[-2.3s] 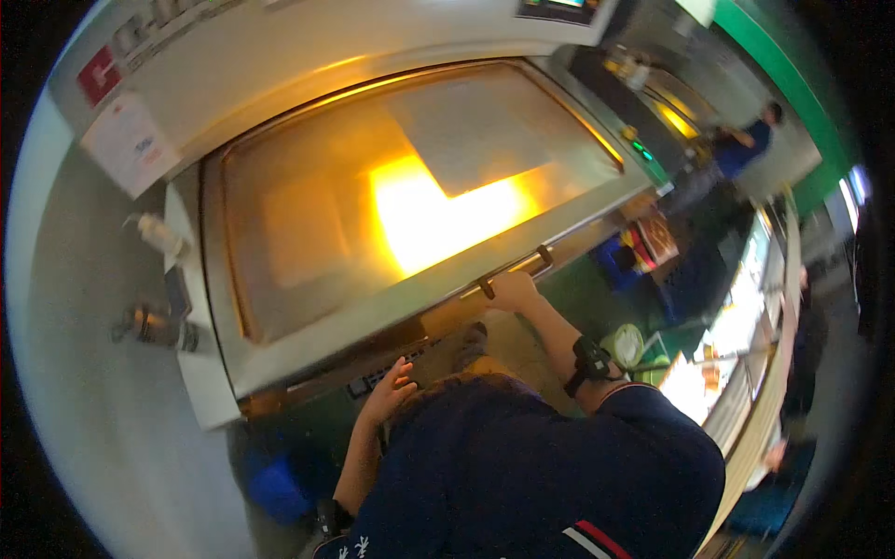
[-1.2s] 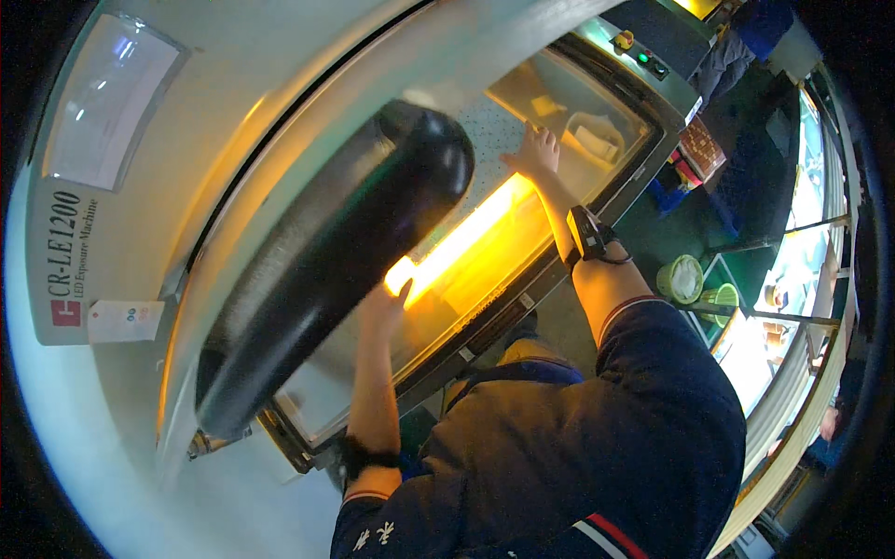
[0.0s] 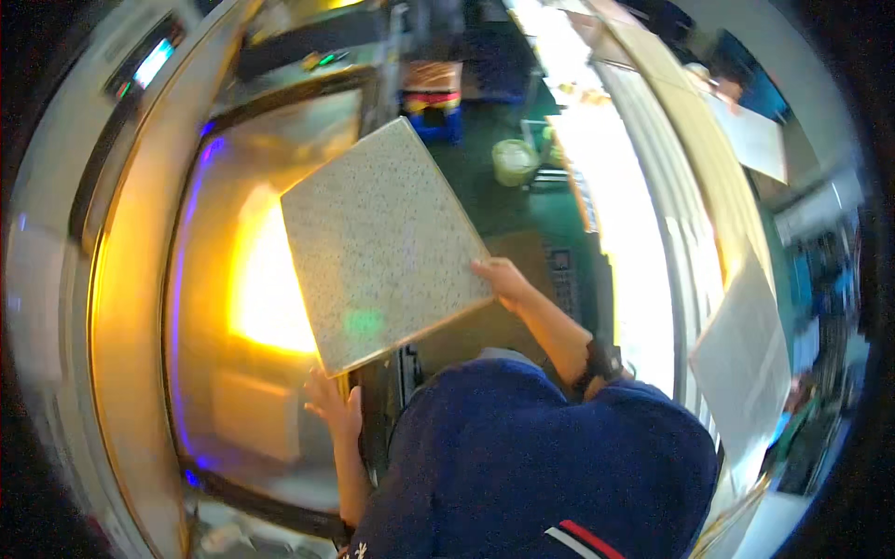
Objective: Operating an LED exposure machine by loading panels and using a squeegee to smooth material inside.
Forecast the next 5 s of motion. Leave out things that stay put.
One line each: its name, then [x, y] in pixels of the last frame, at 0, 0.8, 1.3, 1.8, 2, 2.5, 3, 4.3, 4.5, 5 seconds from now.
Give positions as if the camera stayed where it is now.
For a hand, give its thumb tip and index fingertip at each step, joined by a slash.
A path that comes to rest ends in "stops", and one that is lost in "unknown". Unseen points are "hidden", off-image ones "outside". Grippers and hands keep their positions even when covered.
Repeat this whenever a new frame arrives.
upper exposure frame lid with black handle: [140, 300] [140, 300] [140, 300] [140, 300] [140, 300] [140, 300] [218, 372] [253, 320] stops
light grey patterned panel: [385, 245] [633, 117] stops
large grey finely patterned panel: [741, 363] [741, 363] [748, 357] [390, 202] [283, 291] [246, 385] [311, 381] [248, 375] stops
left hand: [358, 389]/[319, 372] [482, 366]/[479, 337] [441, 291]/[432, 261] [270, 397]/[236, 392] [263, 427]/[230, 435] [312, 389]/[283, 395] [336, 373]/[317, 376] unknown
right hand: [473, 264]/[468, 270] [600, 204]/[603, 200] [720, 349]/[722, 341] [451, 282]/[444, 253] [359, 292]/[358, 280] [177, 196]/[167, 112] [267, 207]/[252, 197] [409, 237]/[403, 234] [422, 216]/[419, 215] [450, 239]/[441, 232]

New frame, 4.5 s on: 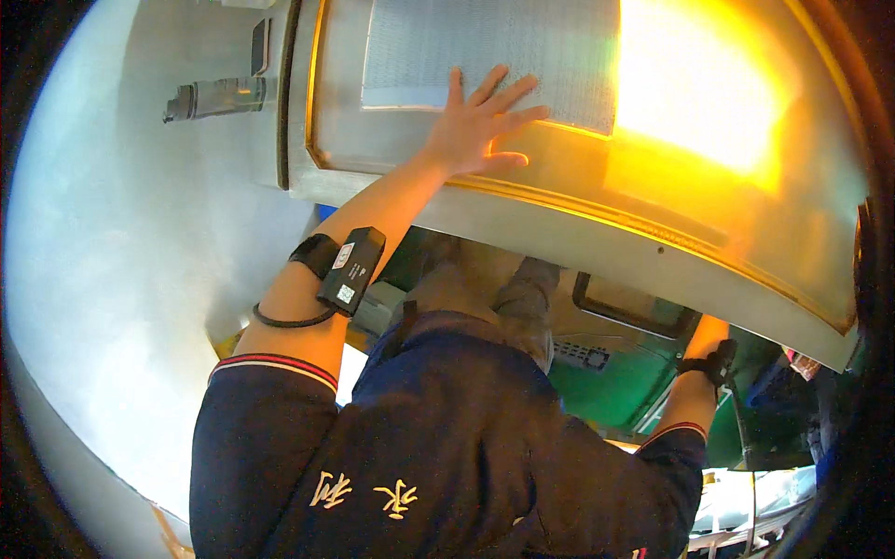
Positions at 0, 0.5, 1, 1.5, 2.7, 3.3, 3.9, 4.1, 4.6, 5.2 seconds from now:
yellow squeegee with blue edge: hidden hidden [662, 441] [551, 268] outside outside [475, 190] [487, 204] outside outside
right hand: [699, 280]/[702, 275] [659, 304]/[671, 294] [594, 439]/[602, 439] [682, 308]/[666, 256] outside outside [558, 249]/[543, 194] [555, 224]/[547, 179] [685, 43]/[645, 6] outside

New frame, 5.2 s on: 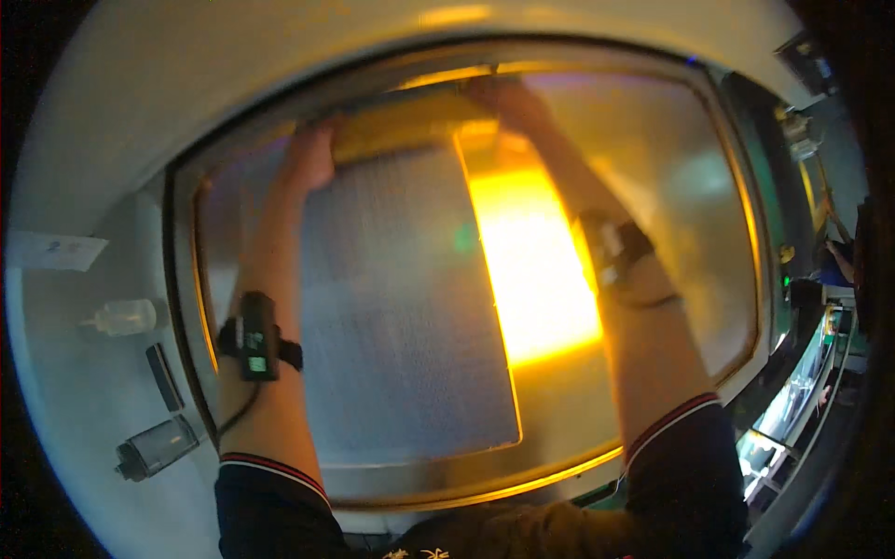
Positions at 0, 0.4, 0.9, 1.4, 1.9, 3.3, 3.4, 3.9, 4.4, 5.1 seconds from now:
yellow squeegee with blue edge: [408, 123] [469, 344] [477, 466] [321, 162] [556, 391] [423, 346] [405, 229] [532, 271] [527, 440] [580, 395]
left hand: [318, 158]/[339, 125] [377, 357]/[388, 311] [376, 482]/[385, 451] [291, 225]/[293, 192] [479, 475]/[506, 426] [320, 395]/[339, 351] [302, 289]/[312, 255] [408, 307]/[412, 275] [426, 463]/[437, 427] [514, 501]/[492, 482]
right hand: [499, 121]/[464, 95] [541, 325]/[516, 300] [553, 470]/[551, 452] [607, 473]/[632, 447] [762, 307]/[773, 292] [609, 480]/[634, 469] [588, 497]/[618, 486] [590, 464]/[636, 449] [579, 412]/[572, 395] [631, 354]/[620, 342]

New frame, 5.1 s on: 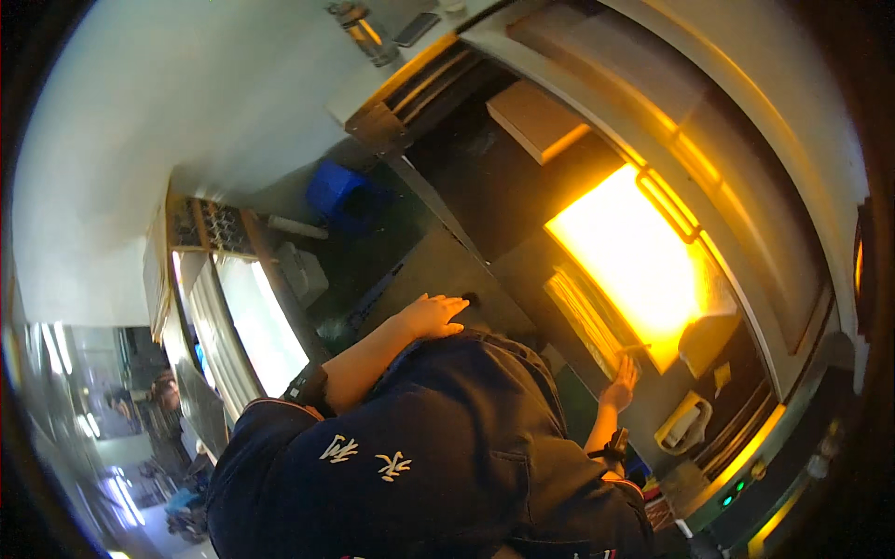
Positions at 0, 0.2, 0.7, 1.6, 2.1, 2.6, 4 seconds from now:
lower exposure frame lid with black handle: [699, 154] [699, 154] [596, 116] [373, 16] [642, 114] [665, 95] outside
large grey finely patterned panel: hidden hidden [608, 90] [568, 173] [544, 217] [575, 190] [311, 411]
left hand: [461, 330]/[468, 302] [450, 328]/[455, 303] [422, 280]/[434, 260] [350, 109]/[412, 67] [308, 8]/outside [353, 7]/outside [398, 493]/[418, 496]
right hand: [619, 378]/[625, 356] [606, 357]/[628, 337] [590, 274]/[613, 263] [459, 253]/[485, 236] [603, 264]/[627, 271] [578, 285]/[587, 290] [301, 364]/[308, 357]

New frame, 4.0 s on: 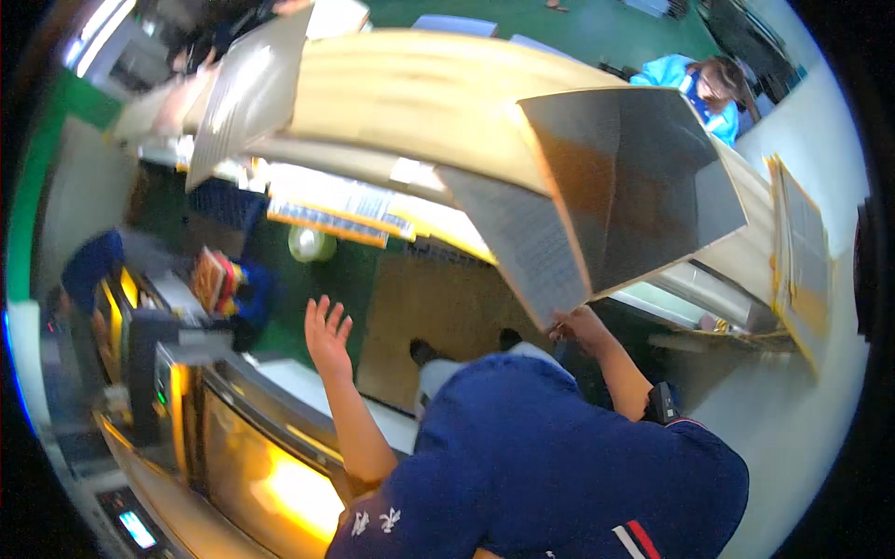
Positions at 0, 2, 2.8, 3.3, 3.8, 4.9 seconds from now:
light grey patterned panel: [252, 91] [174, 267] [276, 460] [266, 459] [256, 498] [256, 498]
large grey finely patterned panel: [520, 245] [547, 221] [547, 221] [547, 221] [547, 221] hidden
dark glossy panel: [632, 182] [249, 364] [414, 506] [397, 540] outside outside
left hand: [321, 314]/[317, 301] [262, 453]/[247, 437] [423, 552]/[427, 555] [413, 554]/[425, 554] [453, 553]/outside [451, 545]/outside
right hand: [555, 314]/[552, 323] [328, 328]/[326, 322] [255, 432]/[238, 432] [275, 437]/[260, 445] [309, 408]/[297, 375] [297, 468]/[295, 474]

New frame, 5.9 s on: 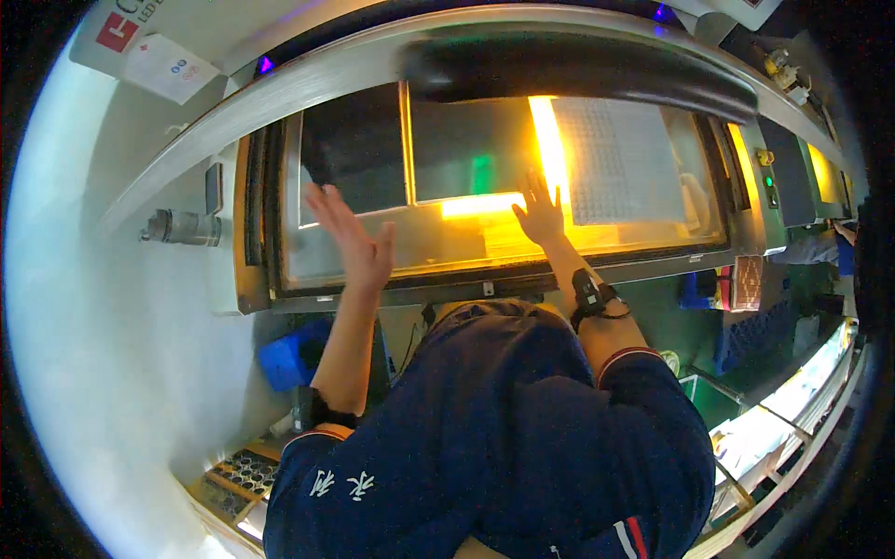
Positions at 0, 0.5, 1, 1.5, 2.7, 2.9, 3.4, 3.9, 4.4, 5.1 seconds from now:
lower exposure frame lid with black handle: [475, 35] [540, 66] [495, 152] [504, 155] [463, 144] stops
light grey patterned panel: [622, 161] [613, 175] [604, 120] stops
yellow squeegee with blue edge: hidden hidden hidden hidden [633, 405] [664, 357] [397, 274] [361, 188] [354, 193] [378, 85]
left hand: [391, 219]/[325, 188] [468, 181]/[473, 137] [508, 328]/[499, 324] [505, 336]/[498, 328] [424, 233]/[412, 198] [431, 229]/[414, 192] [347, 295]/[353, 264] [313, 212]/[325, 180] [311, 215]/[320, 184] [331, 111]/[343, 85]
right hand: [514, 204]/[519, 175] [573, 222]/[581, 196] [606, 326]/[603, 307] [579, 283]/[583, 273] [584, 448]/[591, 440] [636, 416]/[645, 404] [465, 272]/[444, 253] [427, 188]/[400, 163] [423, 186]/[396, 161] [432, 81]/[410, 64]

